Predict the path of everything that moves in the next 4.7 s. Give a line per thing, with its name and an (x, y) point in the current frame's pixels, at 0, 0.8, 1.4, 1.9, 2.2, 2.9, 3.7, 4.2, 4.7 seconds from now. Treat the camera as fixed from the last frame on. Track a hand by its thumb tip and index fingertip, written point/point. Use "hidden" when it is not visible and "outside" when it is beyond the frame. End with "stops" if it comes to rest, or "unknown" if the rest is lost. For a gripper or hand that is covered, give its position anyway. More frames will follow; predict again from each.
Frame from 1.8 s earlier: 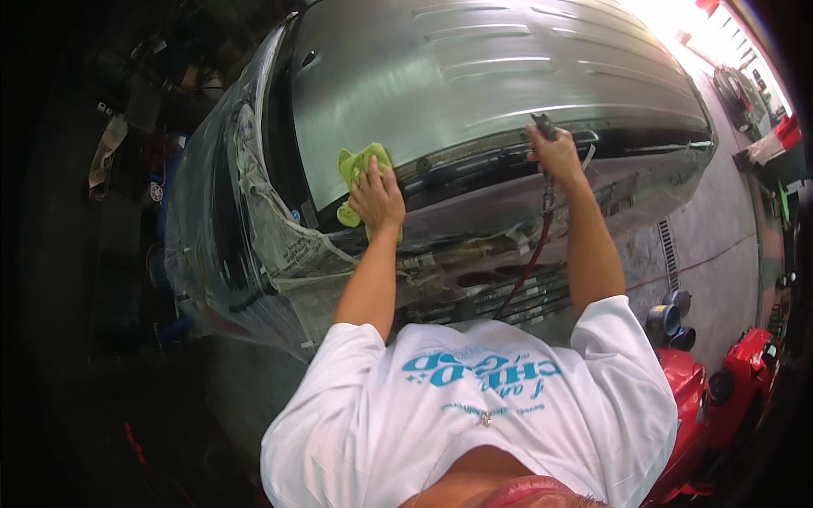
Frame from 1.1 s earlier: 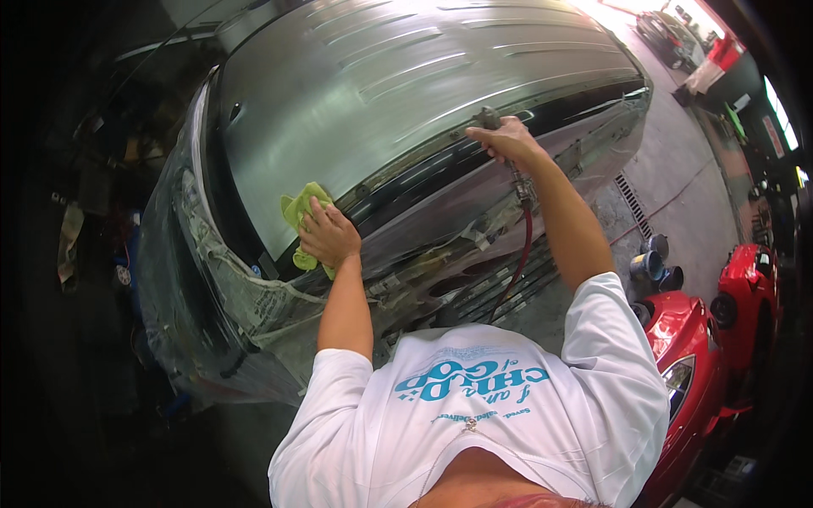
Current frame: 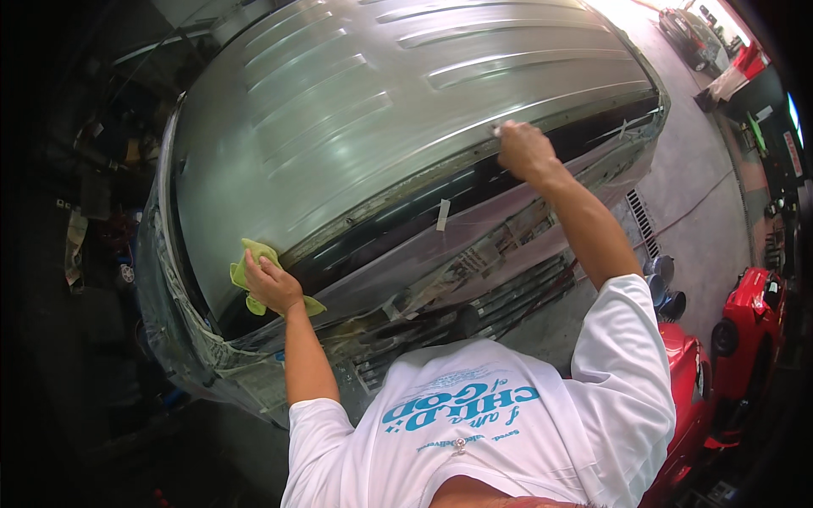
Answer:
yellow-green microfiber cloth: (258, 271) (258, 268) (257, 272) (265, 268) (264, 269) (264, 270) (264, 269) (265, 264) (284, 255)
air blow gun with red hose: (503, 132) (537, 107) (358, 141) (397, 13) (290, 48) (251, 92) (255, 186) (477, 79) (451, 99)
left hand: (261, 258)/(248, 250) (266, 252)/(251, 245) (273, 250)/(257, 243) (286, 254)/(271, 249) (285, 256)/(270, 251) (288, 257)/(273, 252) (286, 253)/(271, 247) (282, 250)/(267, 246) (295, 238)/(273, 239)
right hand: (509, 147)/(506, 143) (523, 117)/(537, 125) (349, 154)/(367, 156) (380, 14)/(390, 17) (279, 60)/(287, 56) (245, 105)/(251, 102) (260, 196)/(281, 188) (477, 101)/(485, 89) (464, 109)/(472, 108)

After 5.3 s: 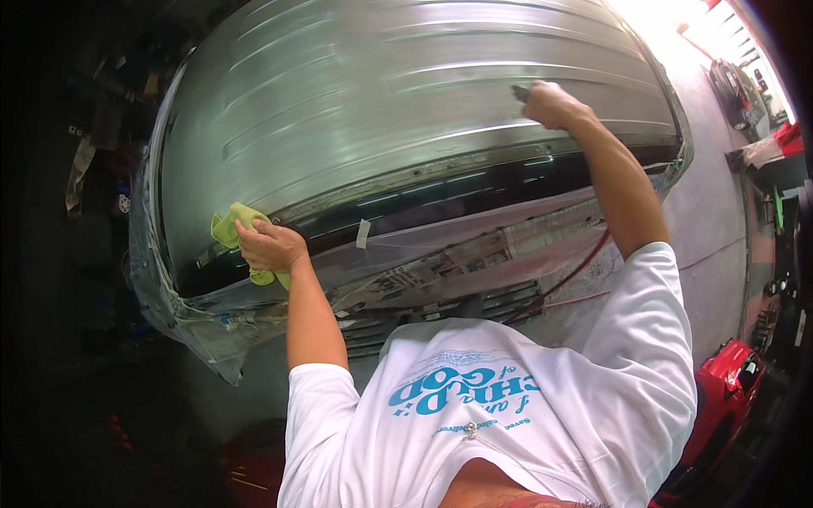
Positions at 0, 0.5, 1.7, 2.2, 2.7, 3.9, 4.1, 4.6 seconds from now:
air blow gun with red hose: (523, 94) (491, 132) (578, 136) (565, 133) (540, 134) (443, 148) (441, 143) (367, 166)
right hand: (530, 109)/(538, 115) (483, 153)/(499, 151) (571, 156)/(584, 165) (565, 153)/(575, 160) (538, 155)/(551, 162) (445, 172)/(466, 172) (435, 165)/(446, 167) (359, 189)/(374, 192)

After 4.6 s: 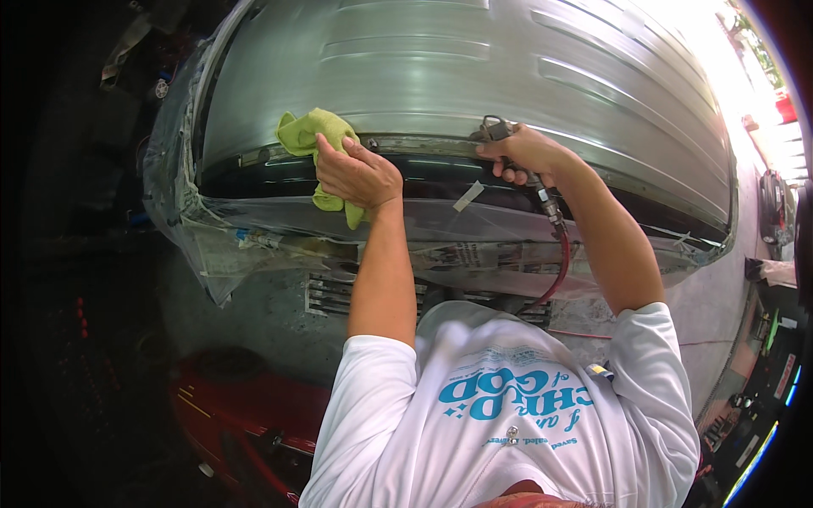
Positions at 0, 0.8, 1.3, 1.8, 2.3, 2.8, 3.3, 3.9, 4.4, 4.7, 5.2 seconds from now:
air blow gun with red hose: (497, 131) (537, 143) (576, 152) (537, 163) (621, 188) (581, 172) (579, 175) (564, 160) (612, 191) (593, 209) (566, 209)
left hand: (349, 137)/(317, 133) (346, 138)/(314, 135) (344, 136)/(313, 135) (340, 134)/(310, 133) (339, 135)/(310, 134) (341, 134)/(311, 132) (342, 133)/(313, 132) (341, 135)/(312, 133) (341, 139)/(311, 138) (331, 149)/(303, 148) (327, 149)/(298, 149)
right hand: (479, 150)/(492, 159) (524, 163)/(531, 171) (568, 173)/(579, 179) (533, 181)/(541, 178) (615, 194)/(616, 196) (561, 181)/(567, 189) (559, 184)/(567, 198) (547, 173)/(551, 182) (590, 194)/(594, 206) (573, 214)/(578, 221) (551, 211)/(563, 224)

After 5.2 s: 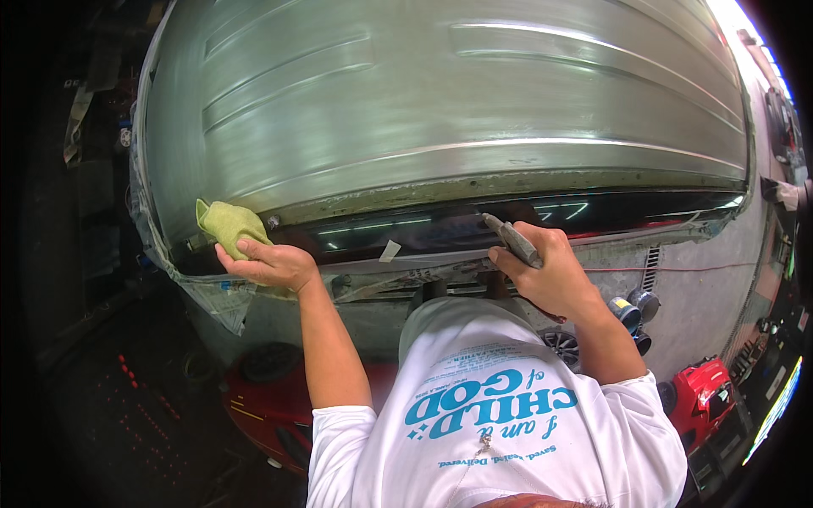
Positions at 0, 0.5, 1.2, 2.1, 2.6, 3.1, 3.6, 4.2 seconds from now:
yellow-green microfiber cloth: (234, 229) (232, 226) (232, 228) (228, 245) (460, 259) (443, 165) (441, 176) (446, 179)
air blow gun with red hose: (518, 243) (530, 234) (538, 237) (481, 236) (612, 206) (575, 191) (638, 176) (673, 163)
left hand: (238, 243)/(219, 244) (240, 240)/(221, 242) (247, 229)/(225, 232) (229, 248)/(208, 248) (423, 227)/(364, 215) (522, 151)/(502, 120) (512, 159)/(507, 134) (510, 164)/(505, 140)
right hand: (496, 252)/(516, 261) (507, 244)/(529, 254) (511, 248)/(534, 256) (462, 254)/(476, 244) (594, 223)/(608, 210) (579, 216)/(588, 198) (626, 196)/(638, 208) (671, 181)/(678, 195)

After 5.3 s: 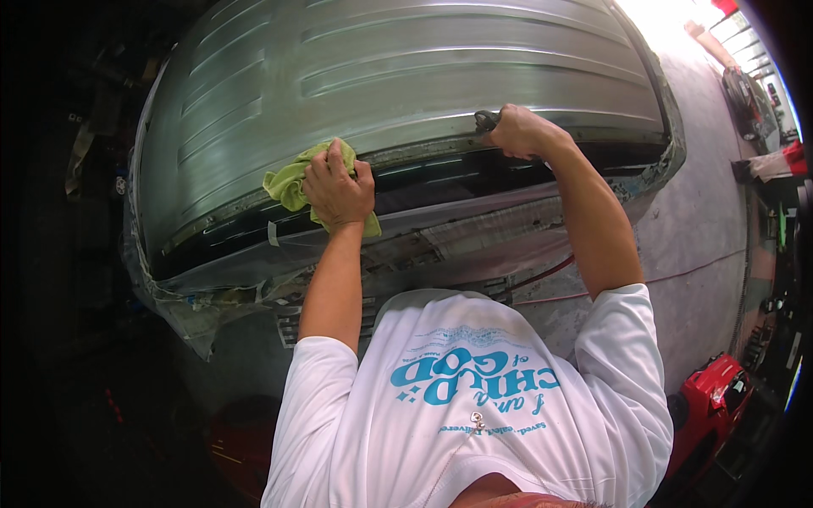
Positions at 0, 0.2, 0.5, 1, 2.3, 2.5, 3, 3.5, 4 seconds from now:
yellow-green microfiber cloth: (305, 179) (306, 181) (305, 180) (302, 180) (330, 182) (415, 148) (499, 131) (491, 132) (431, 134)
air blow gun with red hose: (486, 122) (485, 125) (483, 129) (481, 129) (628, 220) (651, 275) (611, 293) (561, 301) (601, 250)
left hand: (355, 162)/(337, 140) (356, 163)/(339, 142) (357, 163)/(340, 142) (356, 162)/(339, 142) (355, 137)/(332, 122) (438, 140)/(413, 107) (530, 153)/(531, 120) (511, 136)/(509, 104) (441, 138)/(422, 104)
right hand: (485, 140)/(509, 148) (484, 143)/(508, 151) (486, 146)/(506, 155) (482, 147)/(503, 154) (607, 217)/(605, 220) (633, 265)/(629, 269) (601, 290)/(597, 290) (548, 306)/(557, 295) (579, 262)/(599, 237)

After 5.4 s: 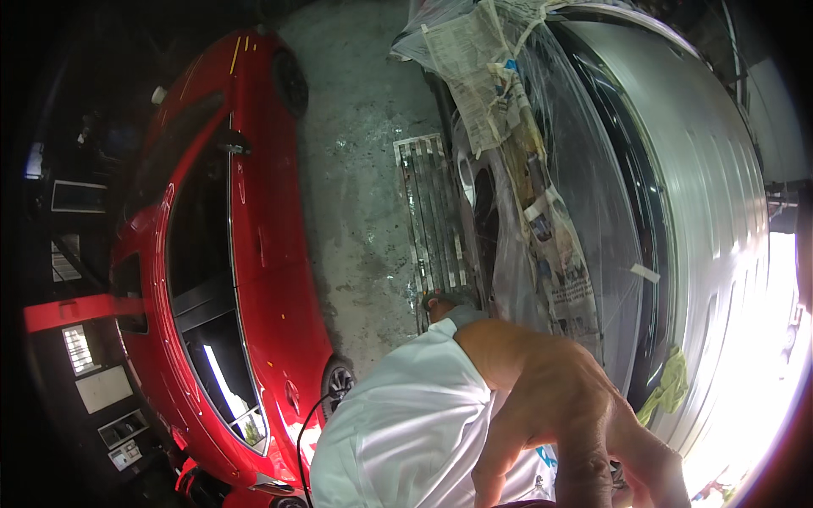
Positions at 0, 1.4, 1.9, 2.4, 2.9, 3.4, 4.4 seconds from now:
left hand: (535, 503)/outside outside (532, 378)/(535, 356) (561, 340)/(560, 333) outside outside outside
right hand: (663, 450)/(661, 449) outside outside outside outside outside outside

